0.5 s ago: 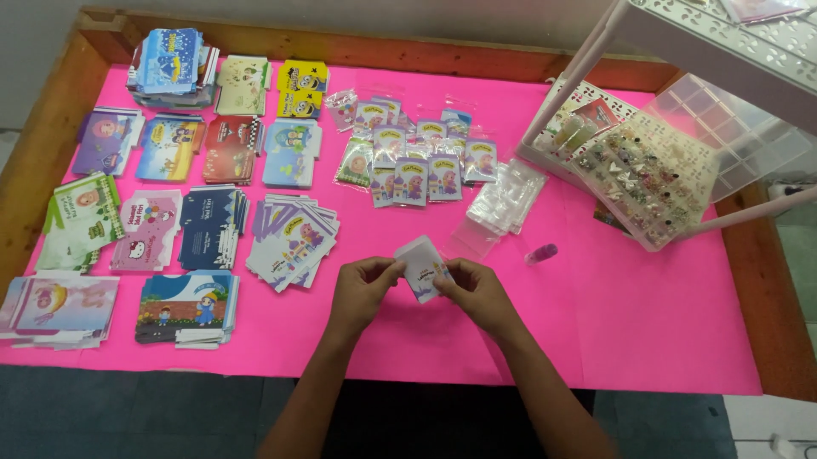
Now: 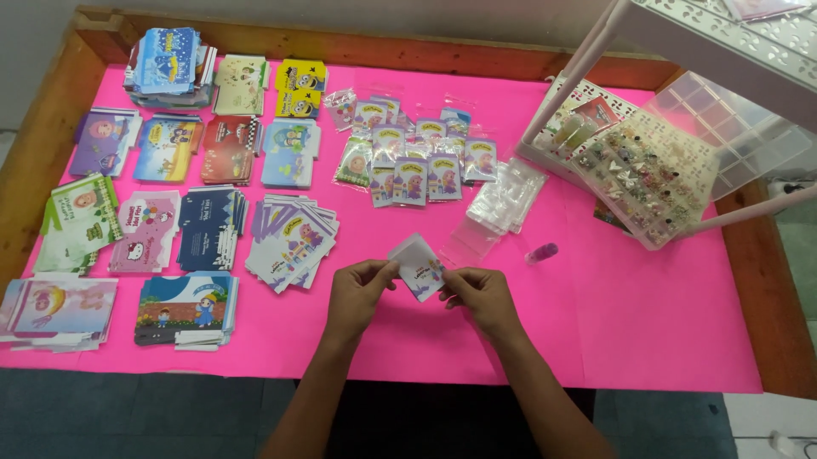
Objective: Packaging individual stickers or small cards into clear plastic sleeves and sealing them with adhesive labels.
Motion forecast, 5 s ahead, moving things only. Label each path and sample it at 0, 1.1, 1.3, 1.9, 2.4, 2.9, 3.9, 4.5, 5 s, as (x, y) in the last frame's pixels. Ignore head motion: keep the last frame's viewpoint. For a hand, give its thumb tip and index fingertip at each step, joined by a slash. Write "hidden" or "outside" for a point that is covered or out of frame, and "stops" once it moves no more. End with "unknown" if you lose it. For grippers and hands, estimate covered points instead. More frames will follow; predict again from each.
white and purple cartoon card: (419, 268) (458, 297) (482, 293) (484, 295) (434, 313) (430, 305) (434, 266) (443, 266) (459, 255)
clear plastic sleeve: (471, 241) (471, 241) (471, 241) (453, 253) (444, 271) (427, 267) (408, 286) stops
left hand: (398, 266)/(401, 267) (445, 247)/(444, 242) (452, 276)/(459, 266) (432, 240)/(433, 240) (437, 252)/(438, 261) (421, 267)/(425, 263) (414, 273)/(418, 270) (411, 271)/(414, 268) (415, 278)/(414, 277)
right hand: (443, 274)/(438, 281) (473, 291)/(469, 285) (499, 290)/(495, 286) (504, 295)/(499, 291) (454, 302)/(450, 300) (445, 298)/(443, 293) (452, 268)/(442, 265) (446, 272)/(444, 267) (465, 254)/(458, 251)

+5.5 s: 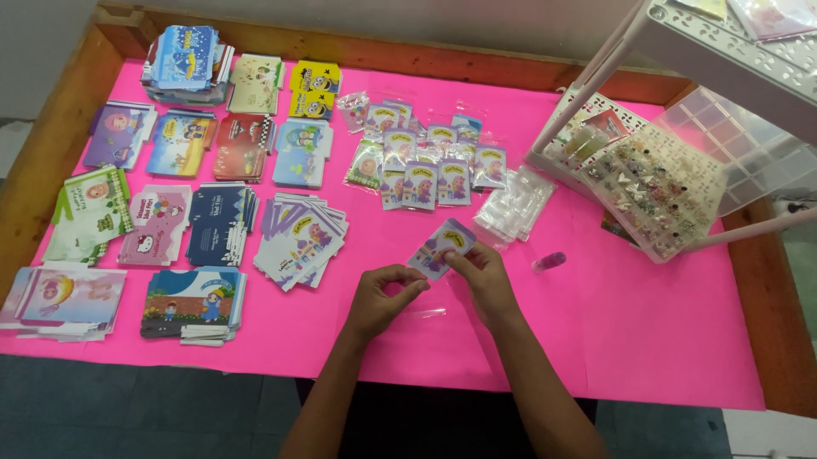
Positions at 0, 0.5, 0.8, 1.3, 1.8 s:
white and purple cartoon card: (442, 249) (440, 261) (436, 263) (413, 298) (410, 302)
left hand: (427, 285)/(428, 280) (424, 281)/(426, 277) (424, 279)/(424, 276) (420, 274)/(419, 276) (414, 275)/(416, 274)
right hand: (442, 255)/(442, 251) (438, 270)/(436, 258) (447, 252)/(451, 233) (421, 278)/(424, 271) (422, 282)/(423, 257)

